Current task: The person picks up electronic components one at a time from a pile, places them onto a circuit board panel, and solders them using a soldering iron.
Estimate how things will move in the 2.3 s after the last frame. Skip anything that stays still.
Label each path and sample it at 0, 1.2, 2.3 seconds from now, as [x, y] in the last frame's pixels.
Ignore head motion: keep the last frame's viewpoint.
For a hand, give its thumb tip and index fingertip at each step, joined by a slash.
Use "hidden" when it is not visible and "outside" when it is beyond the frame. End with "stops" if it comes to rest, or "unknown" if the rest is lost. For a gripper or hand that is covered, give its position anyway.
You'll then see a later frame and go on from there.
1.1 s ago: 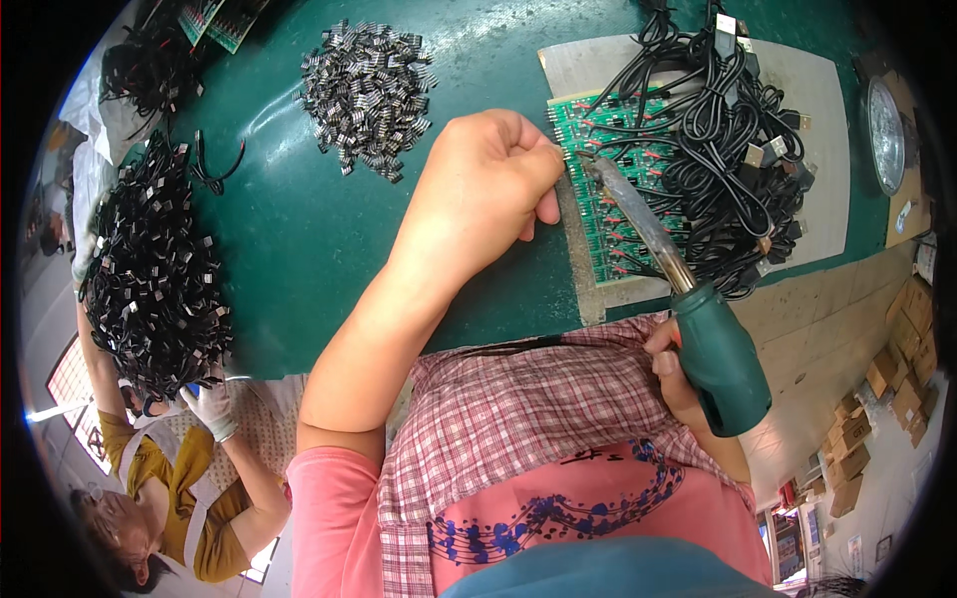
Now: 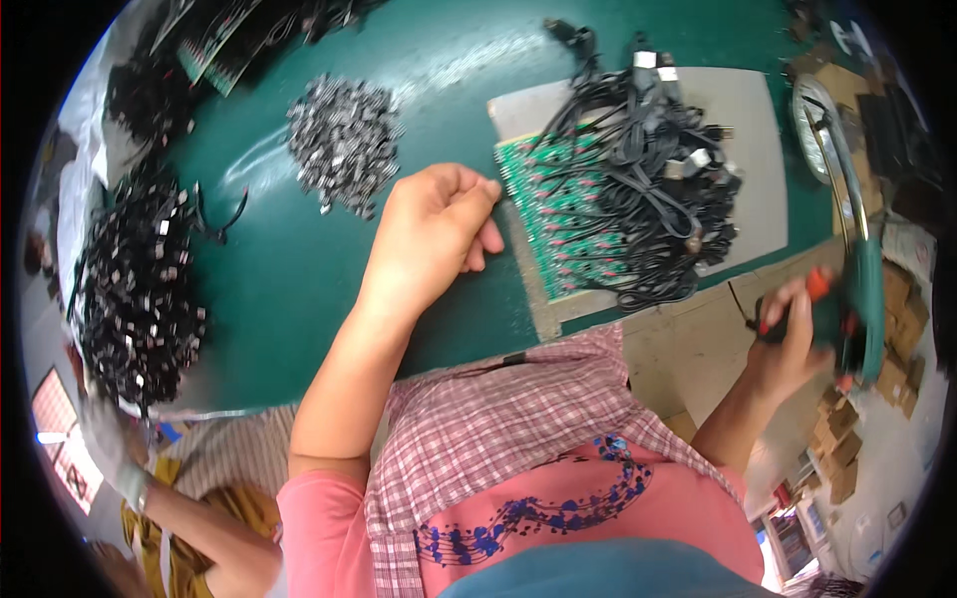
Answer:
green soldering gun: [858, 277] [662, 321] [687, 326]
left hand: [489, 191]/[492, 209] [429, 188]/[430, 190] [369, 220]/[362, 207]
right hand: [796, 295]/[813, 261] [614, 362]/[621, 356] [636, 368]/[638, 359]

